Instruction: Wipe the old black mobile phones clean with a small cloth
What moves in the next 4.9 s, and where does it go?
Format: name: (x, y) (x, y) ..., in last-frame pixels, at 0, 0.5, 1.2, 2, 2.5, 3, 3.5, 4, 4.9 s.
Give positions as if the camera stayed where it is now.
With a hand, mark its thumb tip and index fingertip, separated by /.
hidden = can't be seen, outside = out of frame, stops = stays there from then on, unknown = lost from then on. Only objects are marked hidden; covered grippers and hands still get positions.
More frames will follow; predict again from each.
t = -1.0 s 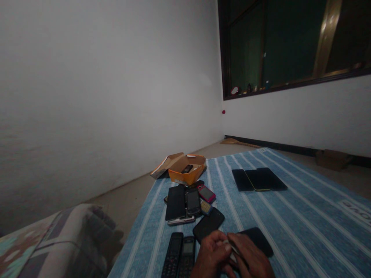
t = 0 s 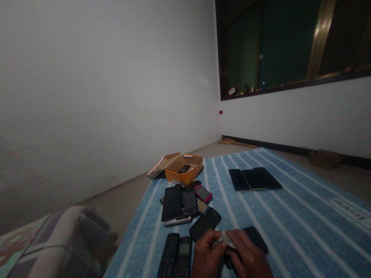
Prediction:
small whitish cloth: (224, 239) (228, 243) (229, 249) (231, 246) (229, 245) (234, 235) (234, 235) (228, 240) (228, 239)
left hand: (227, 243)/(226, 243) (229, 243)/(228, 246) (225, 244)/(227, 236) (226, 244)/(223, 244) (228, 248)/(227, 248) (224, 249)/(225, 237) (226, 272)/(227, 234) (229, 265)/(230, 240) (230, 265)/(229, 238)
right hand: (231, 247)/(223, 236) (230, 248)/(223, 242) (229, 254)/(222, 258) (229, 251)/(225, 231) (236, 249)/(226, 246) (242, 250)/(232, 248) (243, 252)/(230, 243) (233, 255)/(222, 251) (233, 254)/(220, 244)

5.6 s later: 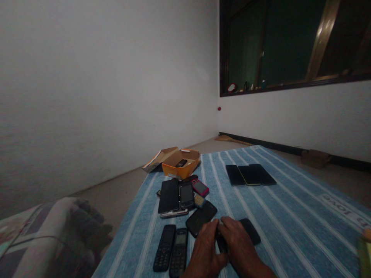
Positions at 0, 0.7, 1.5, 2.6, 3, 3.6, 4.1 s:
small whitish cloth: (221, 222) (242, 216) (223, 228) (227, 234) (242, 224) (237, 226) (223, 235)
right hand: (224, 234)/(214, 230) (252, 226)/(239, 219) (230, 246)/(216, 234) (236, 250)/(222, 246) (254, 236)/(237, 228) (245, 242)/(231, 232) (231, 257)/(218, 245)

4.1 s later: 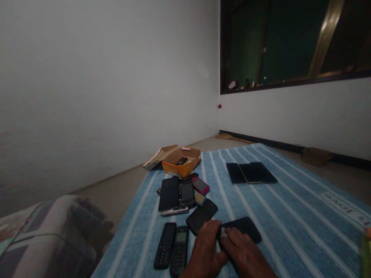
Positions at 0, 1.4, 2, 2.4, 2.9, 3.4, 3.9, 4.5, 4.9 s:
small whitish cloth: (224, 233) (222, 232) (221, 231) (221, 230) (221, 229) (221, 227) (220, 225) stops
right hand: (231, 255)/(218, 242) (223, 239)/(216, 238) (224, 243)/(216, 240) (222, 240)/(214, 234) (221, 238)/(212, 230) (221, 237)/(213, 231) (219, 233)/(213, 230) (219, 231)/(212, 227) (220, 229)/(214, 228)

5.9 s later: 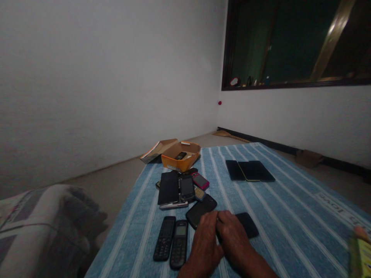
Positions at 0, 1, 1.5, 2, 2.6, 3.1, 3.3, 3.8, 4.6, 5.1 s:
small whitish cloth: (219, 217) (239, 209) (228, 217) (239, 213) (226, 227) (245, 218) (241, 221) (243, 220) (236, 224) (222, 226)
left hand: (222, 242)/(218, 214) (222, 247)/(218, 216) (223, 244)/(224, 223) stops
right hand: (216, 227)/(209, 222) (246, 218)/(236, 217) (232, 227)/(225, 226) (243, 224)/(234, 225) (236, 245)/(221, 232) (254, 234)/(239, 224) (250, 237)/(234, 226) (254, 239)/(236, 227) (246, 243)/(230, 231) (227, 241)/(215, 233)

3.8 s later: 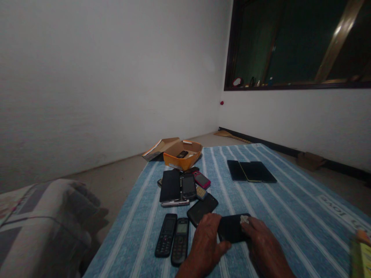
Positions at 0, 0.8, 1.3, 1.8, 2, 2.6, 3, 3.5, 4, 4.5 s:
small whitish cloth: (244, 220) (236, 224) (222, 225) (228, 221) (239, 211) (220, 215) stops
left hand: (225, 245)/(224, 223) (224, 243)/(225, 223) (224, 243)/(226, 223) (225, 244)/(226, 225) (224, 245)/(224, 224) (222, 242)/(218, 213) (223, 241)/(220, 211) (224, 241)/(222, 215) (223, 241)/(224, 219) (223, 240)/(224, 221)
right hand: (254, 238)/(236, 226) (246, 243)/(230, 230) (228, 240)/(215, 231) (236, 234)/(223, 228) (246, 222)/(235, 220) (220, 225)/(212, 220) (219, 224)/(211, 220) (220, 224)/(212, 222) (223, 225)/(215, 225) (226, 226)/(216, 225)

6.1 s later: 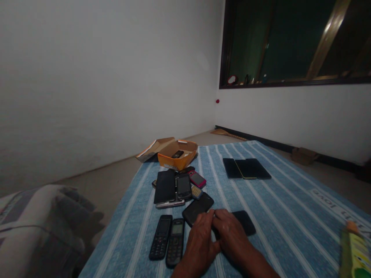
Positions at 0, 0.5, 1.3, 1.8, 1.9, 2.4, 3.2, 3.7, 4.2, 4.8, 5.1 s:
small whitish cloth: (214, 215) (218, 213) (224, 211) (243, 210) (243, 210) (229, 215) (243, 212) (223, 222) (240, 209) (229, 213) (233, 211)
left hand: (217, 240)/(215, 211) (218, 241)/(217, 214) (219, 243)/(220, 217) (221, 245)/(222, 217) (220, 245)/(222, 218) (222, 244)/(223, 219) (221, 243)/(223, 222) (218, 238)/(217, 217) (220, 239)/(219, 223) (221, 240)/(219, 221) (223, 245)/(221, 222)
right hand: (213, 226)/(205, 223) (224, 223)/(214, 224) (230, 221)/(220, 221) (250, 222)/(238, 215) (250, 223)/(237, 216) (234, 229)/(223, 225) (250, 225)/(238, 220) (232, 238)/(218, 229) (247, 222)/(234, 212) (237, 228)/(223, 218) (241, 226)/(227, 214)

